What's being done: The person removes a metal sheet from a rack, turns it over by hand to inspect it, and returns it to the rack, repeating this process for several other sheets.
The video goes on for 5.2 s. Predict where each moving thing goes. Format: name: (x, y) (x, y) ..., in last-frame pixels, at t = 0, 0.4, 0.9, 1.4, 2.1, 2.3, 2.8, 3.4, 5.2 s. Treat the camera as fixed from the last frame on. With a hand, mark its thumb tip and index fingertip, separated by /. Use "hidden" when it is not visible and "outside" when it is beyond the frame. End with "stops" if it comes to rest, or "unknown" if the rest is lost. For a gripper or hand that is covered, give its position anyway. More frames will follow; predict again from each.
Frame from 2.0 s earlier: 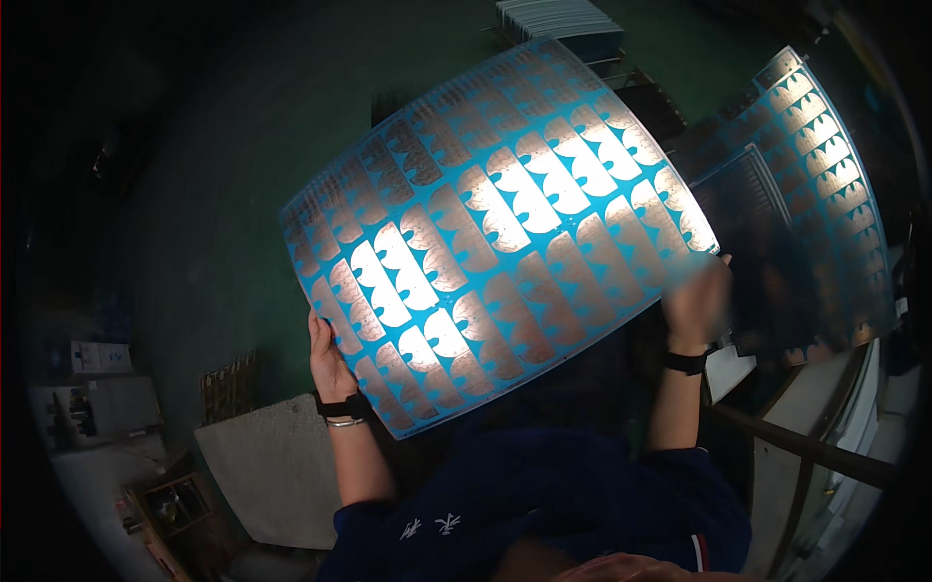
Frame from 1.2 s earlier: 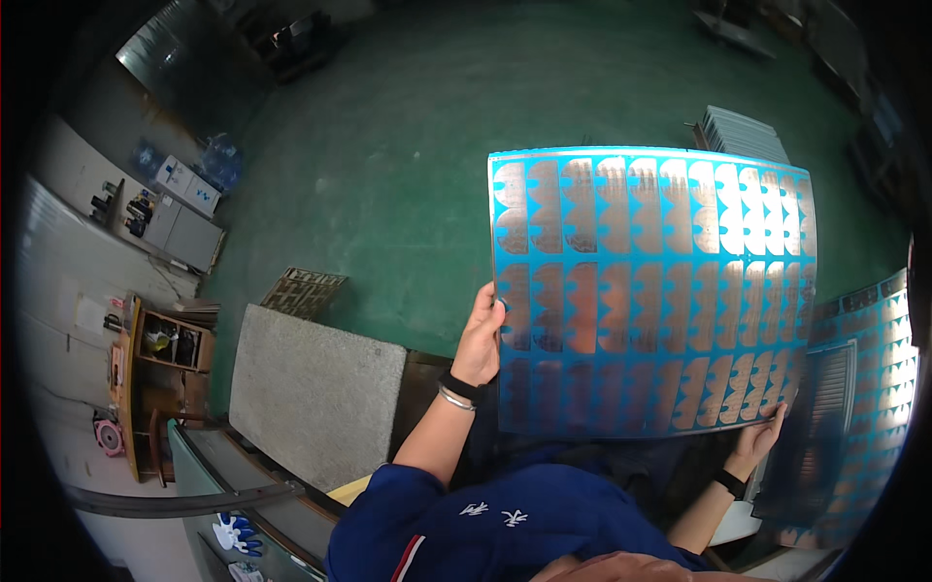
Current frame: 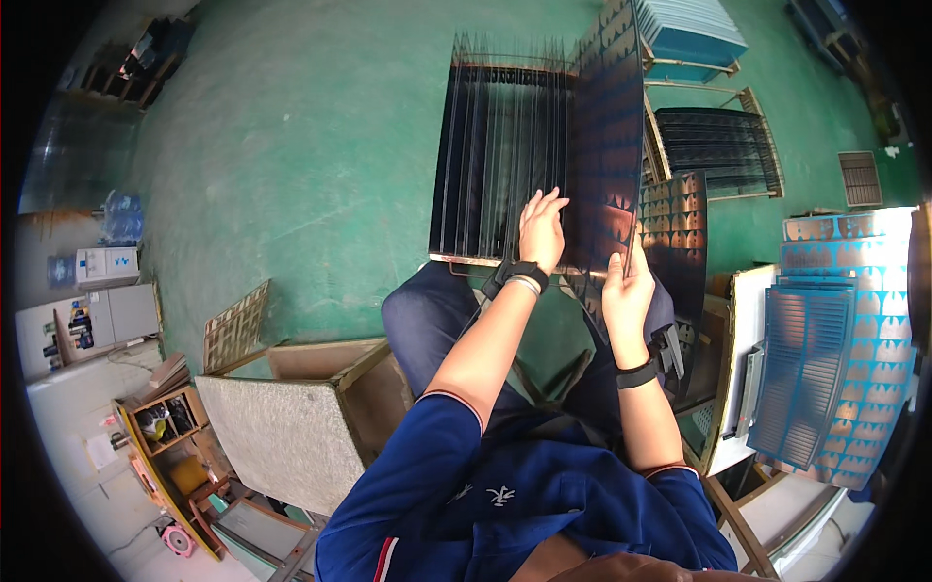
blue and copper patterned metal sheet: hidden hidden (555, 146) (533, 232) (594, 226) (595, 253) (579, 299) (579, 305) (612, 265)
left hand: (555, 215)/(563, 201) (563, 236)/(555, 210) (548, 222)/(540, 224) (315, 354)/(341, 316) (393, 327)/(395, 310) (372, 331)/(377, 324) (347, 329)/(356, 318) (331, 329)/(338, 310) (402, 383)/(382, 321)
right hand: (618, 256)/(633, 224) (605, 214)/(620, 171) (600, 258)/(599, 229) (689, 249)/(671, 238) (762, 335)/(761, 306) (793, 356)/(794, 324) (770, 343)/(765, 324) (772, 344)/(771, 324) (776, 361)/(774, 337)

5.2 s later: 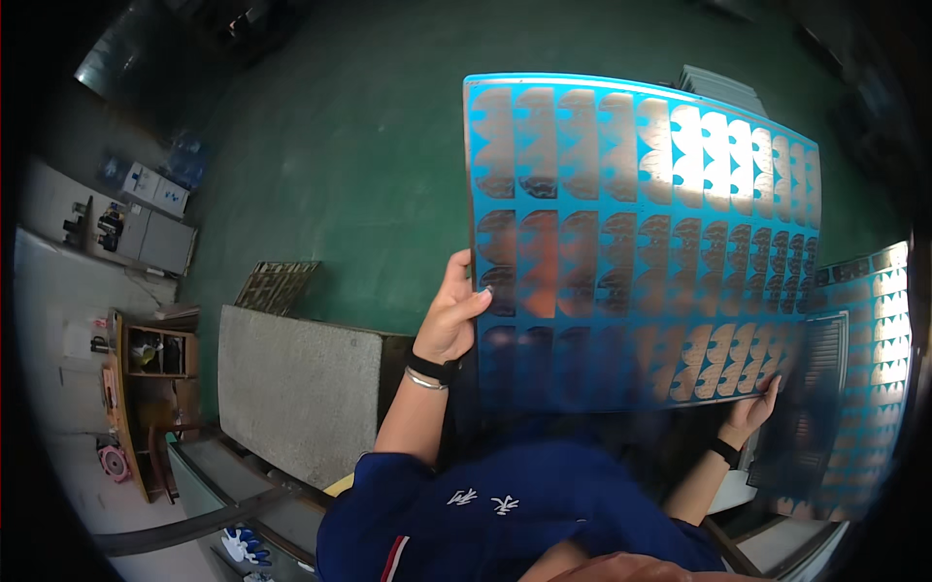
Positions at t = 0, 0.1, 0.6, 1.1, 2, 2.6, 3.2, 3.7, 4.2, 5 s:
blue and copper patterned metal sheet: (652, 255) (648, 254) (640, 243) (769, 210) (649, 185) (634, 195) hidden hidden hidden hidden
blue and copper patterned metal sheet: hidden hidden hidden hidden hidden hidden (579, 193) (657, 223) (658, 245) (623, 332)
left hand: (492, 291)/(486, 246) (480, 286)/(472, 243) (444, 264)/(446, 251) (602, 292)/(613, 291) (601, 263)/(610, 251) (593, 278)/(591, 277) (429, 228)/(447, 220) (448, 263)/(481, 245) (468, 283)/(470, 260) (442, 268)/(439, 260)
right hand: (779, 385)/(776, 363) (777, 385)/(777, 359) (776, 382)/(779, 354) (764, 342)/(767, 326) (651, 256)/(662, 232) (626, 269)/(631, 244) (678, 287)/(673, 274) (728, 323)/(724, 306) (800, 366)/(803, 339) (805, 339)/(810, 322)

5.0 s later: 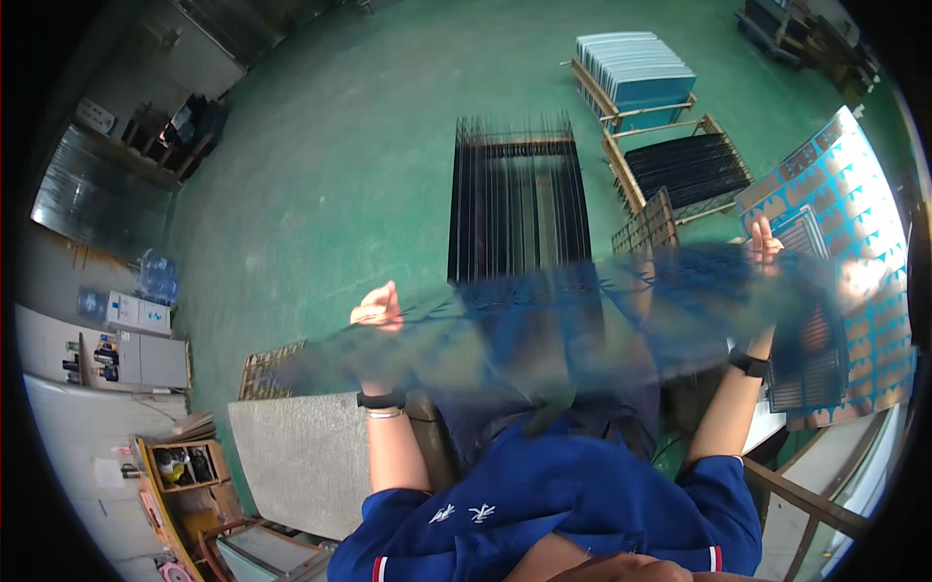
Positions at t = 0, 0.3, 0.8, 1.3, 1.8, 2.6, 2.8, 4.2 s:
blue and copper patterned metal sheet: (561, 320) (571, 283) (533, 254) (492, 225) (408, 345) (475, 254) (507, 233) (569, 248)
left hand: (383, 318)/(378, 312) (395, 308)/(393, 291) (410, 327)/(431, 302) (402, 314)/(412, 292) (442, 328)/(462, 317) (376, 303)/(389, 289) (394, 328)/(405, 324) (379, 323)/(383, 320)
right hand: (768, 251)/(767, 233) (745, 255)/(734, 241) (725, 261)/(710, 253) (656, 287)/(653, 296) (477, 206)/(482, 208) (546, 53)/(549, 55) (642, 136)/(638, 114) (745, 249)/(730, 245)

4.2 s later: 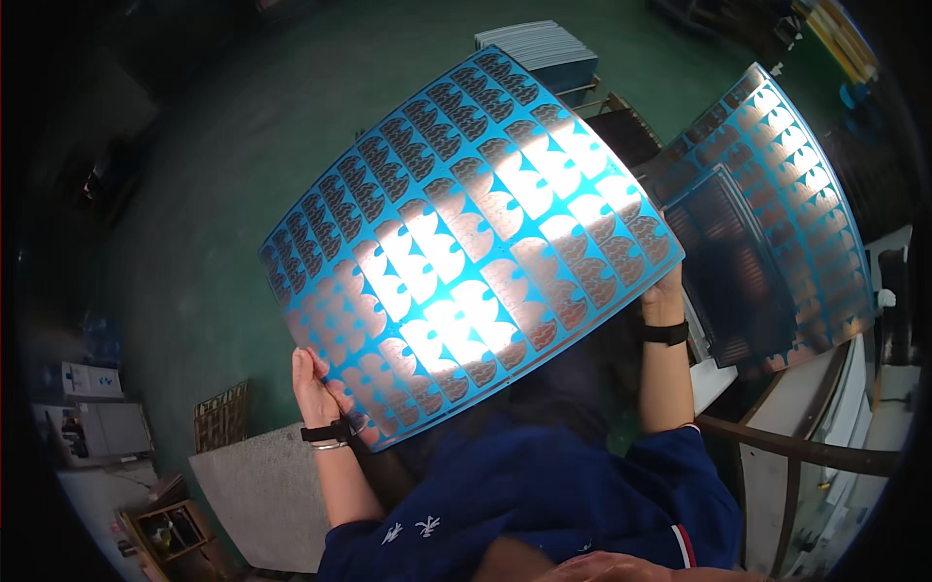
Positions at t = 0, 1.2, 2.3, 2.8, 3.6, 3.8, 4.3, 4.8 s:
blue and copper patterned metal sheet: (469, 247) (500, 282) (532, 149) (490, 155) (460, 173) (455, 171) (461, 191) hidden
left hand: (302, 351)/(306, 347) (329, 343)/(324, 328) (465, 285)/(484, 298) (435, 258)/(435, 246) (451, 262)/(444, 241) (454, 263)/(446, 250) (453, 269)/(450, 267) (279, 318)/(288, 301)
right hand: (658, 218)/(641, 216) (673, 224)/(650, 210) (588, 243)/(586, 232) (562, 213)/(575, 189) (487, 232)/(490, 207) (475, 215)/(477, 186) (486, 258)/(479, 235) (521, 252)/(521, 232)

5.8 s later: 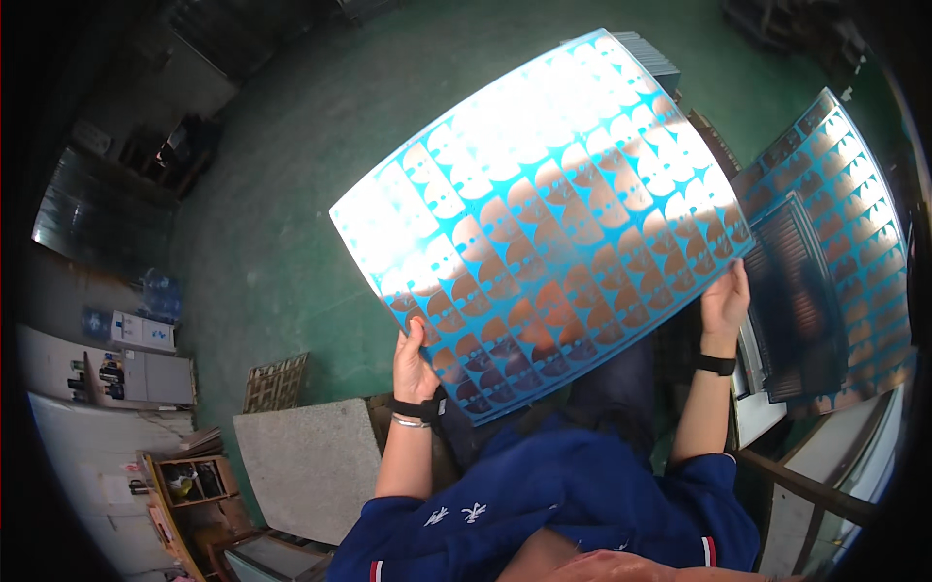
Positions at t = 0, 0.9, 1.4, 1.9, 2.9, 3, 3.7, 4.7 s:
blue and copper patterned metal sheet: (542, 226) (565, 319) (567, 275) (527, 233) (508, 226) (514, 226) (518, 220) (611, 140)
left hand: (413, 326)/(417, 323) (376, 322)/(373, 315) (397, 315)/(402, 285) (396, 314)/(425, 281) (423, 328)/(419, 304) (425, 329)/(421, 306) (415, 332)/(414, 309) (461, 265)/(464, 257)
right hand: (739, 260)/(728, 240) (765, 247)/(759, 225) (739, 248)/(717, 231) (697, 257)/(683, 240) (741, 544)/(711, 553) (739, 540)/(710, 549) (758, 372)/(738, 356) (686, 251)/(680, 238)

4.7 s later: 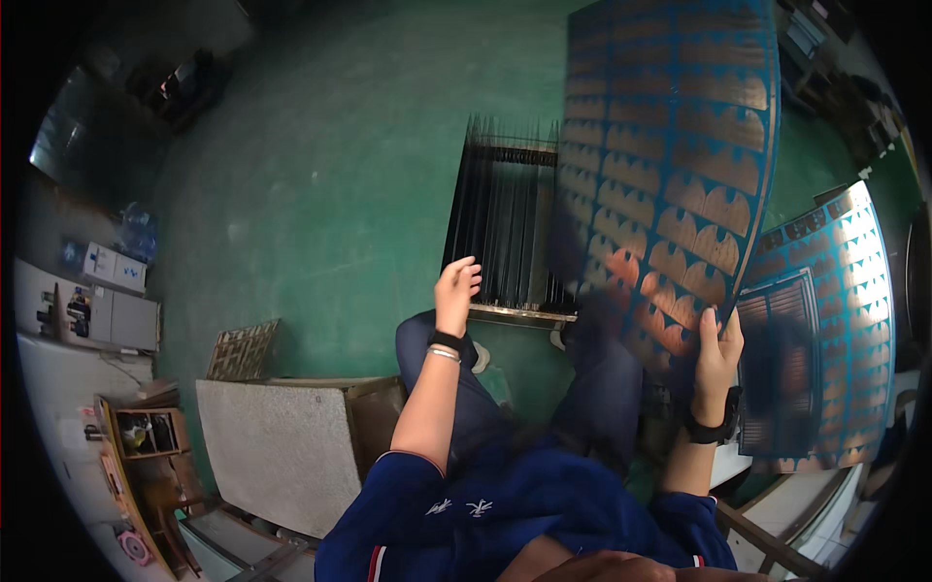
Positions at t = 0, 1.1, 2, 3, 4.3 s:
blue and copper patterned metal sheet: (663, 182) (555, 199) hidden hidden hidden
blue and copper patterned metal sheet: hidden hidden (536, 263) (566, 281) (597, 323)
left hand: (468, 268)/(471, 259) (533, 288)/(527, 286) (366, 349)/(383, 334) (365, 341)/(367, 331) (412, 338)/(419, 306)
right hand: (710, 311)/(705, 295) (557, 247)/(562, 219) (668, 275)/(656, 273) (764, 339)/(749, 314) (741, 336)/(727, 310)

